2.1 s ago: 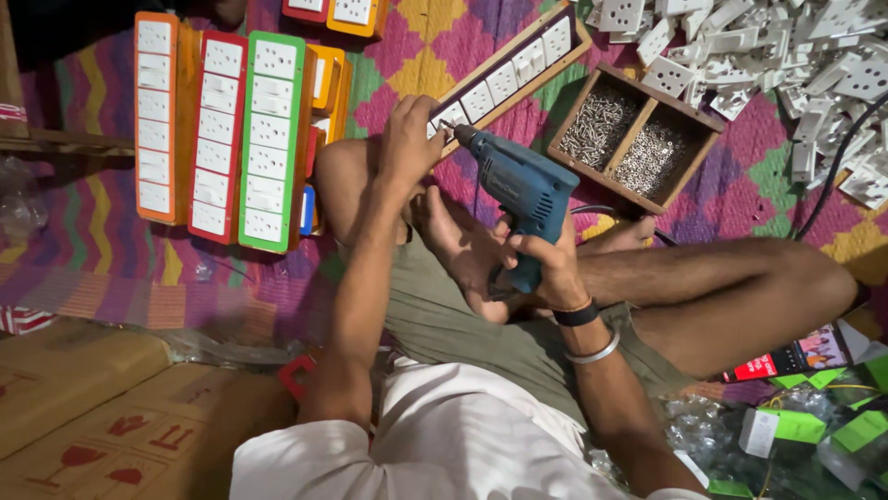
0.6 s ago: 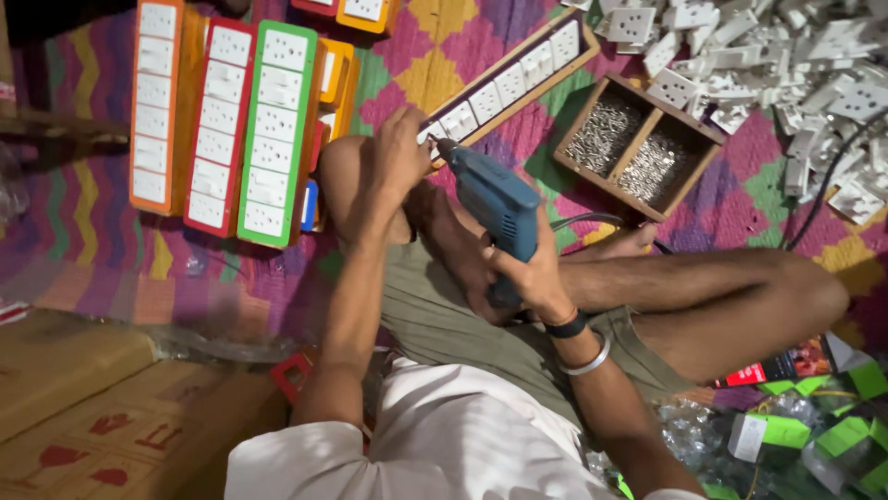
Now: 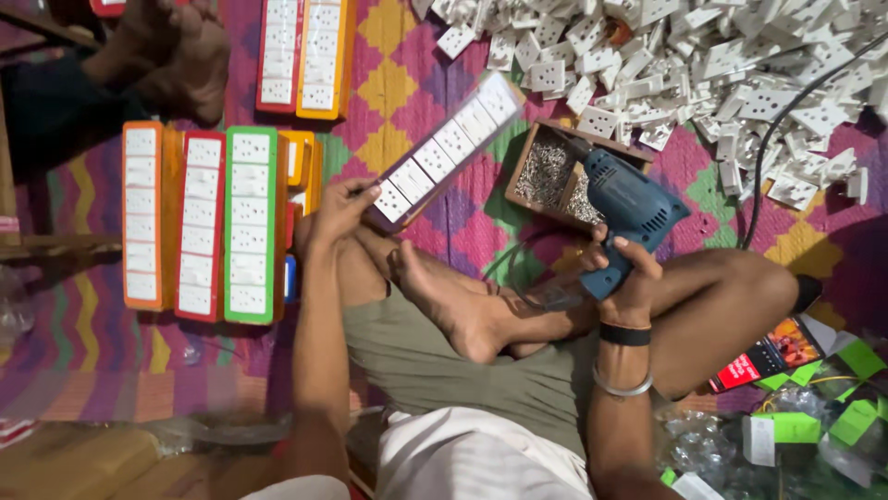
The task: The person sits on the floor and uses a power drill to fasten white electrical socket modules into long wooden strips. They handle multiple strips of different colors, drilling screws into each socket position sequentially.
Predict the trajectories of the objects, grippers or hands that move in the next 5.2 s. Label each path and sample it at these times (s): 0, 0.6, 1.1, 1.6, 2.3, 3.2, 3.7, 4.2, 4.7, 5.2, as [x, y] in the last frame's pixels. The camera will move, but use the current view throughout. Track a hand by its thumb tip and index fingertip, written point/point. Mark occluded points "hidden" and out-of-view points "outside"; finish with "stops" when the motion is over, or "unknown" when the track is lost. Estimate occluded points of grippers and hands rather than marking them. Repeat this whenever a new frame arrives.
blue power drill: [627, 206] [598, 207] [592, 200] [595, 203] [579, 211] [590, 224] [588, 230] [593, 237] stops
purple-faced wooden socket strip: [447, 150] [450, 141] [444, 139] [225, 183] [151, 317] [169, 304] [181, 313] stops
yellow-faced wooden socket strip: [323, 49] [323, 49] [323, 49] [323, 49] [323, 49] [323, 49] [323, 49] [323, 49] [323, 51] [354, 89]
left hand: [377, 188]/[380, 180] [455, 189]/[418, 137] [453, 181]/[418, 137] [265, 169]/[177, 161] [175, 295]/[114, 331] [185, 270]/[121, 281] [316, 207]/[243, 184] [555, 168]/[532, 134] [351, 98]/[302, 66] [381, 150]/[328, 121]
right hand: [620, 240]/[607, 217] [592, 236]/[583, 212] [586, 233]/[580, 212] [603, 227]/[582, 220] [592, 238]/[571, 221] [600, 252]/[578, 238] [584, 253]/[566, 247] [587, 257]/[580, 237] stops

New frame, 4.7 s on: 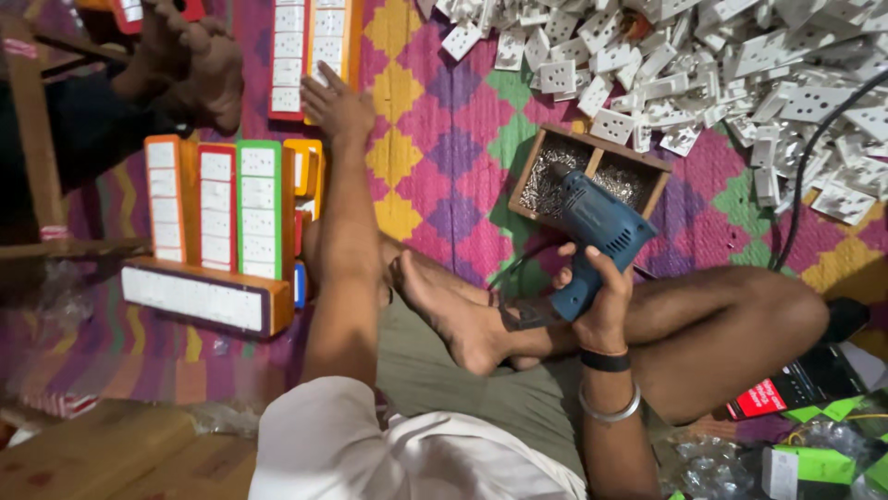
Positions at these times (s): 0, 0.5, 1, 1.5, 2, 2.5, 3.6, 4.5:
blue power drill: [602, 226] [604, 223] [597, 224] [583, 219] [577, 219] [572, 223] [567, 212] [564, 190]
yellow-faced wooden socket strip: [332, 42] [360, 79] [421, 131] [472, 168] [470, 168] [453, 139] [524, 151] [521, 149]
left hand: [364, 87]/[314, 58] [393, 139]/[341, 112] [430, 155]/[396, 102] [441, 188]/[430, 146] [442, 179]/[429, 133] [427, 161]/[405, 100] [489, 113]/[489, 80] [504, 115]/[509, 82]
right hand: [592, 249]/[586, 226] [594, 245]/[586, 225] [590, 242]/[588, 225] [568, 244]/[592, 210] [560, 244]/[584, 210] [554, 248]/[581, 214] [534, 254]/[592, 208] [542, 238]/[569, 194]

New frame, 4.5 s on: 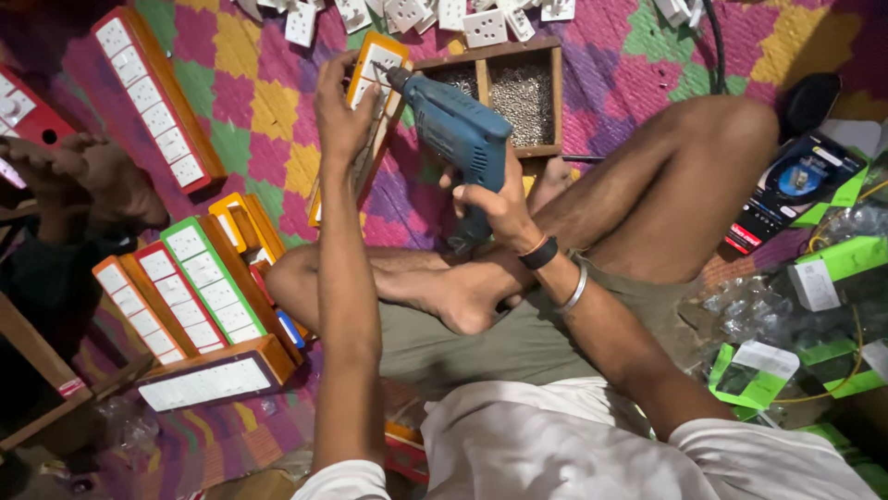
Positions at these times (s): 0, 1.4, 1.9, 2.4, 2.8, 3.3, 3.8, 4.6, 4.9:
blue power drill: [458, 132] [430, 147] [465, 150] [445, 152] [434, 165] [435, 167] [481, 128] [497, 132] [490, 133]
yellow-faced wooden socket strip: [358, 125] [331, 149] [367, 126] [353, 124] [335, 149] stops
left hand: [377, 86]/[361, 53] [349, 107]/[319, 80] [376, 104]/[361, 85] [360, 116]/[343, 104] [336, 133]/[320, 109] [332, 138]/[314, 121] [339, 144]/[316, 124] [346, 152]/[318, 124] [347, 154]/[318, 126]
right hand: [461, 190]/[467, 132] [442, 206]/[450, 130] [473, 205]/[468, 153] [444, 207]/[453, 152] [446, 222]/[444, 152] [446, 224]/[445, 152] [488, 178]/[465, 158] [498, 165]/[524, 143] [485, 176]/[544, 140]

